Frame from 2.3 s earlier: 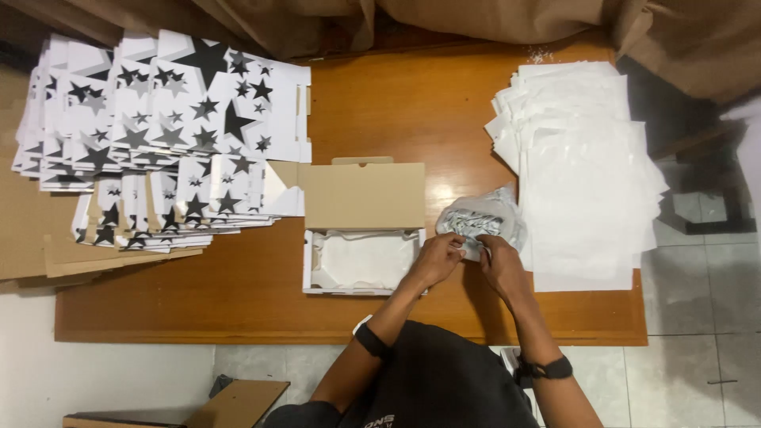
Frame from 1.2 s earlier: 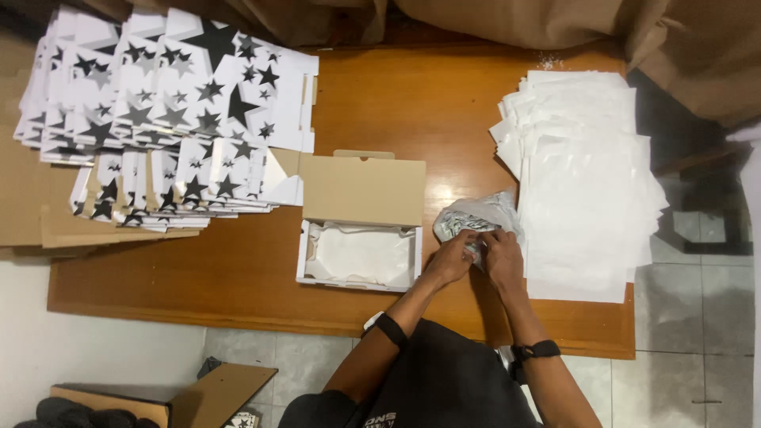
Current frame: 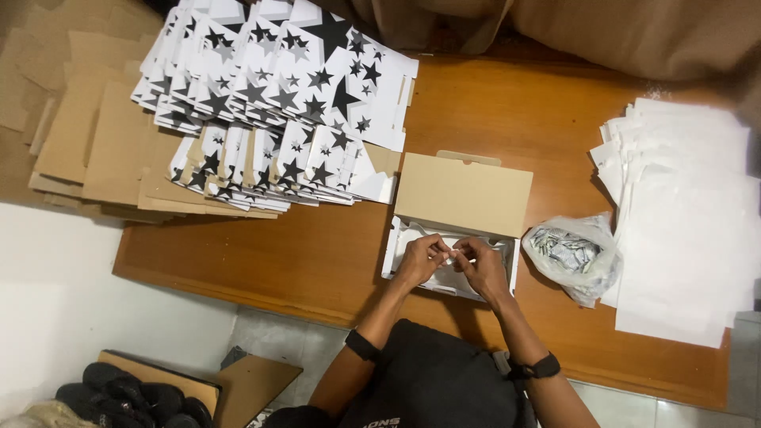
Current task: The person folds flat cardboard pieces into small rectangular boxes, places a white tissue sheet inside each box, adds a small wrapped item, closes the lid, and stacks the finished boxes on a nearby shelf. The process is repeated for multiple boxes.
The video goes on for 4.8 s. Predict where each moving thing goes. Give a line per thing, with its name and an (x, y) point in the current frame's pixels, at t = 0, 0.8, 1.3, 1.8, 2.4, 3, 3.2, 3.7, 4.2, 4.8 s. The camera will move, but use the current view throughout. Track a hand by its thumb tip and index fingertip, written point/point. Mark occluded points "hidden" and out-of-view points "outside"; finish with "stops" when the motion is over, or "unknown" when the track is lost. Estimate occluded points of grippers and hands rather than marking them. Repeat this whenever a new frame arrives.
left hand: (447, 253)/(443, 252) (381, 199)/(395, 202) (393, 235)/(389, 227) (419, 277)/(398, 242) (421, 278)/(412, 251) (425, 275)/(414, 258) (420, 278)/(434, 267) (435, 291)/(439, 274) (439, 283)/(438, 277) (463, 297)/(455, 292)
right hand: (451, 252)/(456, 249) (560, 222)/(530, 221) (524, 249)/(543, 238) (488, 283)/(518, 254) (468, 287)/(501, 248) (467, 289)/(497, 254) (467, 287)/(480, 258) (460, 296)/(448, 280) (454, 284)/(453, 273) (495, 253)/(513, 215)

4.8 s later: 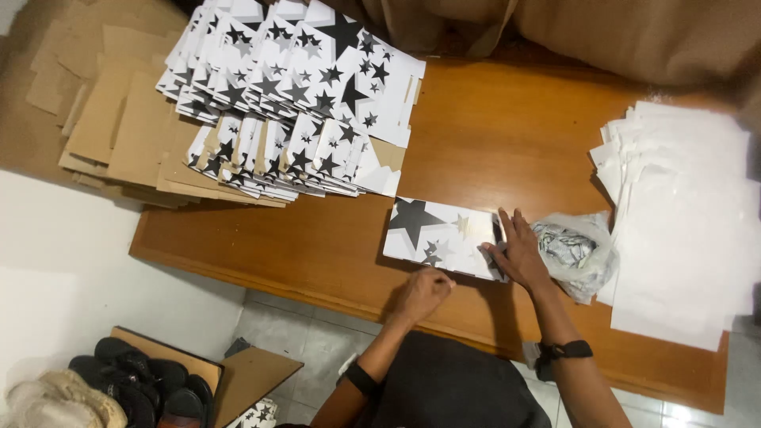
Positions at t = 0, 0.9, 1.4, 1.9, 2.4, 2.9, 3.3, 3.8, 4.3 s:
star-patterned box lined with tissue: (444, 239) (436, 267) (381, 266) (210, 199) outside outside outside outside outside
left hand: (452, 285)/(446, 281) (468, 320)/(415, 301) (415, 330)/(368, 314) (270, 293)/(206, 277) (110, 151)/outside outside outside outside outside
right hand: (485, 245)/(503, 210) (486, 292)/(474, 248) (446, 291)/(440, 242) (328, 251)/(323, 193) (225, 117)/(220, 62) outside outside outside outside

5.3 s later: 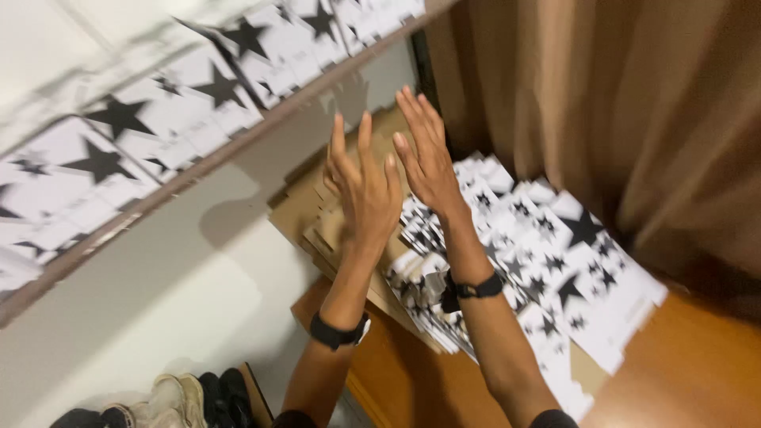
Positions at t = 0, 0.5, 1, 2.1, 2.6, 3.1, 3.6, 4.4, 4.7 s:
star-patterned folding cardboard box: (577, 291) (577, 291) (577, 291) (571, 301) (664, 403) outside outside outside outside
left hand: (390, 158)/(365, 120) (463, 345)/(456, 315) (486, 370)/(479, 349) (540, 423)/(535, 356) outside/(607, 422) outside outside outside outside
right hand: (398, 136)/(400, 97) (482, 345)/(489, 326) (509, 372)/(525, 359) (583, 392)/(588, 387) outside outside outside outside outside

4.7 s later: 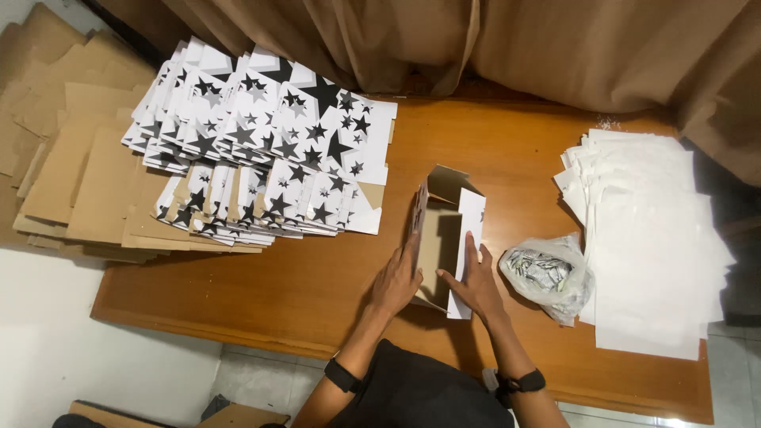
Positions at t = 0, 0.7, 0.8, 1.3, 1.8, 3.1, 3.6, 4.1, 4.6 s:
star-patterned folding cardboard box: (447, 245) (442, 247) (441, 247) (440, 251) (433, 265) (423, 255) (429, 265) stops
left hand: (420, 271)/(411, 232) (410, 291)/(437, 254) (410, 293)/(435, 254) (422, 278)/(413, 242) (383, 223)/(380, 223) (375, 258)/(357, 228) (389, 271)/(379, 244) (383, 264)/(376, 238) (376, 262)/(358, 237)
right hand: (437, 274)/(470, 231) (447, 261)/(470, 232) (448, 260)/(471, 232) (439, 267)/(463, 235) (448, 276)/(451, 228) (460, 276)/(467, 245) (459, 268)/(468, 247) (430, 282)/(436, 243) (434, 281)/(425, 238)

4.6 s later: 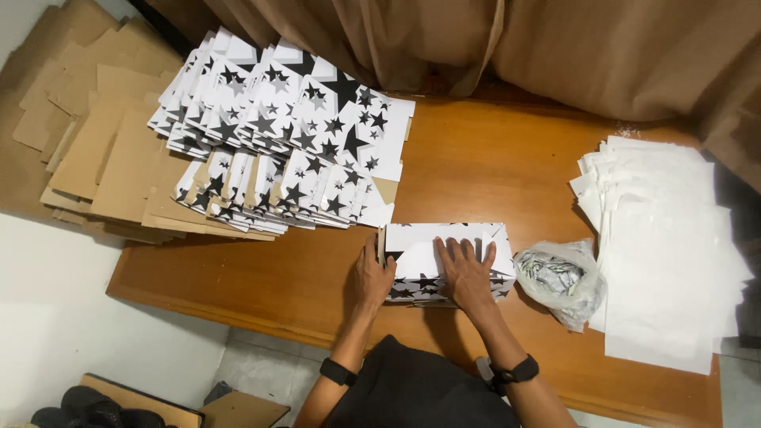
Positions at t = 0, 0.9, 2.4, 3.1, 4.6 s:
left hand: (391, 258)/(375, 233) (399, 258)/(377, 231) (403, 250)/(397, 226) (412, 283)/(426, 270) (413, 283)/(432, 256)
right hand: (448, 281)/(442, 238) (454, 289)/(456, 256) (451, 285)/(437, 265) (493, 271)/(529, 239) (493, 282)/(509, 242)

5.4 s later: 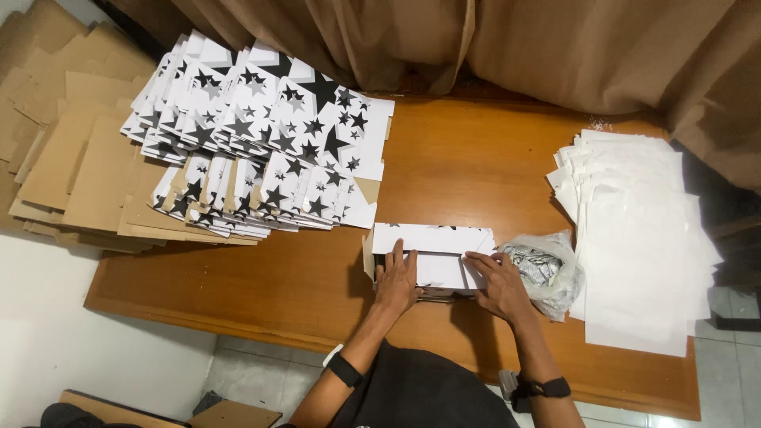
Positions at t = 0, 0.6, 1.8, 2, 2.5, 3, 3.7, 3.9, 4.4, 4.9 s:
star-patterned folding cardboard box: (430, 259) (431, 260) (432, 261) (434, 261) (435, 260) (433, 262) (445, 224) (443, 242) (441, 266) (441, 277)
left hand: (419, 294)/(412, 252) (412, 279)/(407, 267) (392, 283)/(397, 263) (397, 279)/(398, 257) (407, 274)/(397, 259) (403, 265)/(371, 239) (390, 255)/(368, 233) (389, 275)/(363, 256) (364, 285)/(363, 273) (380, 244)/(383, 239)
right hand: (479, 292)/(467, 257) (460, 286)/(467, 257) (425, 249)/(414, 236) (425, 252)/(414, 238) (446, 256)/(441, 233) (470, 261)/(491, 255) (501, 262)/(518, 262) (487, 282)/(513, 263) (489, 315)/(506, 294) (432, 335)/(439, 311)

